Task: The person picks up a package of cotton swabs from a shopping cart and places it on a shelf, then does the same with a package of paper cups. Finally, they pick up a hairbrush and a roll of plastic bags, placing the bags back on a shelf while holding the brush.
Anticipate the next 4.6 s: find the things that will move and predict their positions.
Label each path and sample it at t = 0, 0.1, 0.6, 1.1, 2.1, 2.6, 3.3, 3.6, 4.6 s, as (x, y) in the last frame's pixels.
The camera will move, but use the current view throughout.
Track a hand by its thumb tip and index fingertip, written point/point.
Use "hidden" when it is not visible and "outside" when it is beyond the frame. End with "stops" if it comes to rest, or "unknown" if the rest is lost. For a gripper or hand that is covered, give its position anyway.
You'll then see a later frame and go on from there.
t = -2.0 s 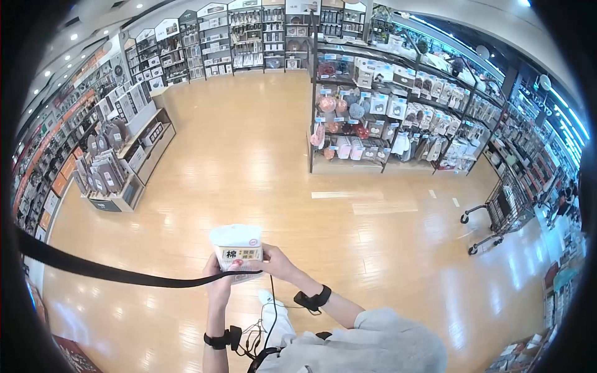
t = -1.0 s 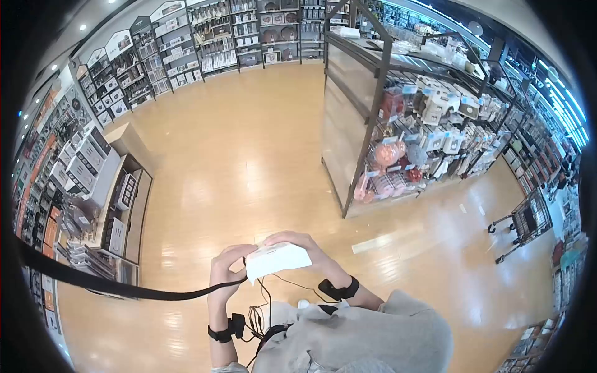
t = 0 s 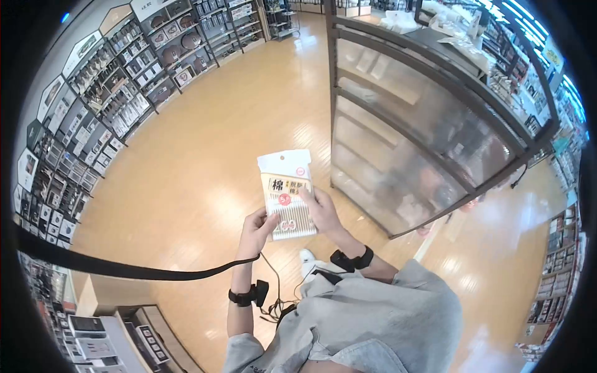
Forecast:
flat bag of cotton swabs: (288, 194) (266, 155) (239, 84) (291, 48) (356, 27) (357, 31) (352, 16) hidden hidden
left hand: (276, 215)/(279, 209) (261, 185)/(264, 180) (239, 117)/(244, 106) (286, 59)/(294, 58) (357, 36)/(367, 39) (353, 48)/(372, 41) (323, 23)/(324, 24) (319, 20)/(320, 21) (339, 38)/(337, 39)
right hand: (301, 191)/(293, 192) (285, 160)/(278, 164) (260, 88)/(256, 94) (286, 63)/(296, 60) (322, 59)/(329, 61) (321, 62)/(327, 64) (340, 41)/(340, 43) (363, 38)/(361, 41) (388, 43)/(387, 44)

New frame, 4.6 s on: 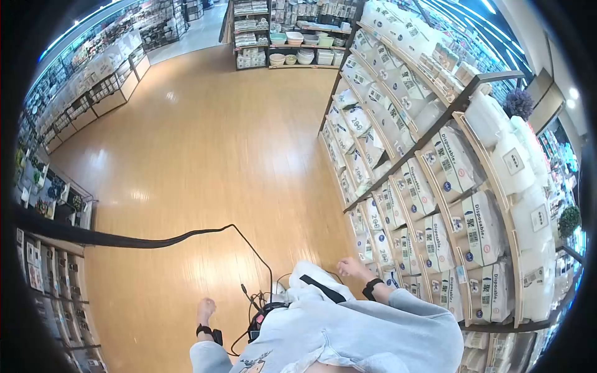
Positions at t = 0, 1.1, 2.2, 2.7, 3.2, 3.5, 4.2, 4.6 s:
left hand: (214, 304)/(214, 305) (217, 128)/(217, 132) (281, 54)/(279, 56) (338, 45)/(337, 47) (364, 48)/(362, 49) (390, 60)/(389, 61) (455, 89)/(456, 91) (466, 110)/(467, 112)
right hand: (339, 265)/(338, 269) (304, 105)/(305, 109) (337, 66)/(336, 68) (360, 63)/(358, 64) (384, 77)/(382, 77) (401, 83)/(400, 83) (420, 100)/(418, 100) (431, 107)/(429, 107)

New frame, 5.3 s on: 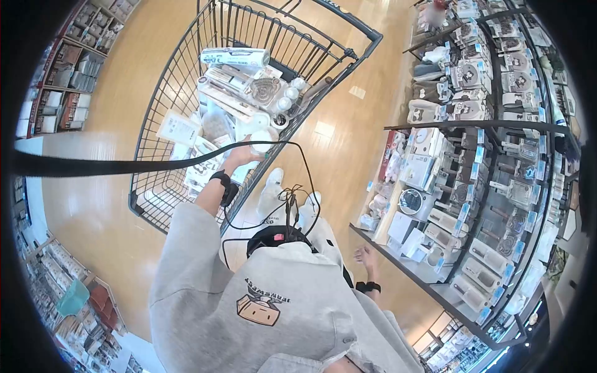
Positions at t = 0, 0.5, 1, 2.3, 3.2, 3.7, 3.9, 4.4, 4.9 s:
twin pack of white round tubs: (256, 134) (249, 131) (288, 111) (440, 315) (488, 271) (495, 235) (499, 224) (515, 193) (522, 175)
left hand: (261, 159)/(253, 136) (255, 151)/(249, 141) (343, 221)/(342, 190) (457, 325)/(452, 326) (492, 285)/(498, 280) (505, 252)/(508, 246) (510, 243)/(513, 237) (528, 213)/(527, 208) (536, 183)/(535, 183)
right hand: (360, 248)/(356, 249) (355, 263)/(350, 263) (323, 313)/(320, 311) (355, 342)/(354, 340) (452, 302)/(451, 302) (465, 278)/(464, 279) (476, 265)/(474, 265) (518, 218)/(517, 217) (534, 190)/(538, 186)

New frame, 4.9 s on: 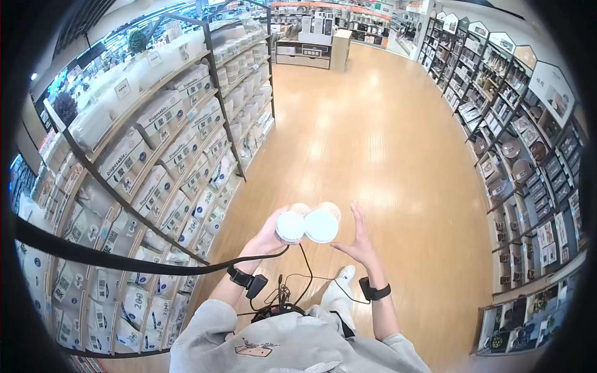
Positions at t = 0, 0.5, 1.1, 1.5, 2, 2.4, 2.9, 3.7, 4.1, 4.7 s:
twin pack of white round tubs: (308, 224) (344, 124) (327, 81) (316, 69) (311, 51) (273, 24) (262, 26) (257, 27) (256, 27) hidden
left hand: (283, 205)/(302, 210) (339, 121)/(333, 118) (325, 80)/(318, 76) (316, 66)/(310, 64) (314, 51)/(307, 50) (276, 26)/(269, 18) (262, 26)/(257, 20) (260, 28)/(255, 21) (258, 28)/(255, 22) (278, 49)/(281, 50)
right hand: (337, 239)/(352, 208) (358, 123)/(350, 124) (333, 85)/(333, 82) (322, 71)/(320, 70) (315, 52)/(311, 51) (316, 50)/(313, 52) (317, 54)/(315, 58) (315, 50)/(315, 53) (296, 44)/(296, 47) (264, 48)/(266, 51)

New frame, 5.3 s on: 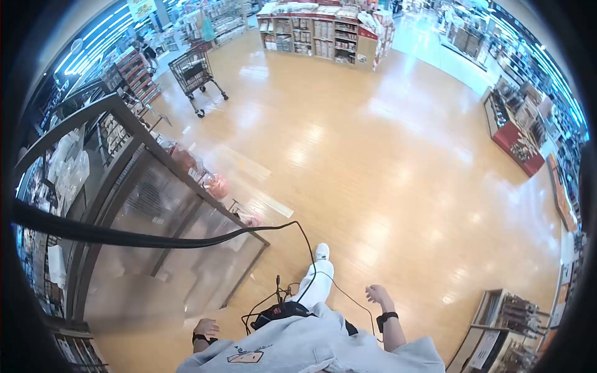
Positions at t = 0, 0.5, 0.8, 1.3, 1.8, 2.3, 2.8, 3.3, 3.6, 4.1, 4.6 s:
metal shopping cart: (194, 75) (194, 75) (194, 75) (194, 75) (194, 75) (194, 75) (186, 69) (188, 68) (190, 66) stops
packaged wooden hairbrush: hidden hidden hidden hidden hidden hidden hidden (187, 55) (187, 55) (187, 55) (184, 72)
left hand: (215, 321)/(216, 325) (273, 174)/(273, 175) (254, 174)/(254, 176) (242, 170)/(244, 172) (202, 104)/(202, 107) (202, 81)/(199, 85) (194, 43)/(191, 42) (196, 44)/(196, 45) (194, 47)/(193, 48) (193, 45)/(192, 48) (190, 72)/(190, 74)
right hand: (367, 287)/(366, 292) (373, 188)/(372, 195) (356, 142)/(353, 148) (290, 76)/(291, 79) (276, 75)/(276, 79) (259, 61)/(259, 64) (238, 47)/(239, 49) (241, 45)/(242, 47) (242, 42)/(242, 43) (235, 43)/(236, 44) (229, 39)/(230, 40)

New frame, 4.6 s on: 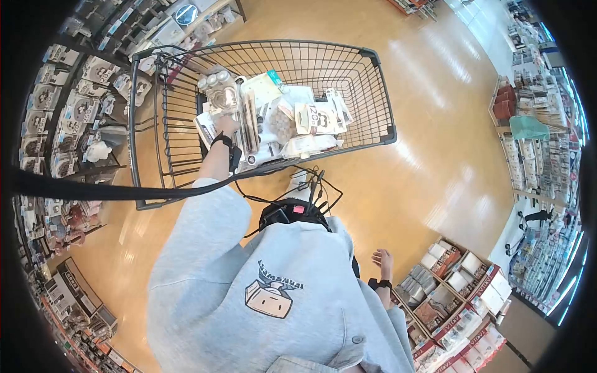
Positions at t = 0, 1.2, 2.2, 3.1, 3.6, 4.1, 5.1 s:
packaged wooden hairbrush: (227, 106) (290, 96) (385, 123) (396, 141) (334, 179) (197, 276) (107, 280)
white roll of plastic bags: (207, 131) (207, 131) (208, 132) (114, 167) (158, 266) (181, 320) (194, 346)
left hand: (236, 123)/(229, 124) (300, 111)/(304, 120) (215, 135)/(210, 133) (113, 192)/(120, 147) (160, 277)/(157, 257) (177, 337)/(172, 325) (192, 354)/(191, 349)
right hand: (381, 250)/(377, 250) (364, 116)/(359, 108) (386, 130)/(383, 123) (398, 152)/(394, 141) (342, 189)/(338, 164) (203, 279)/(194, 269) (111, 272)/(117, 278)

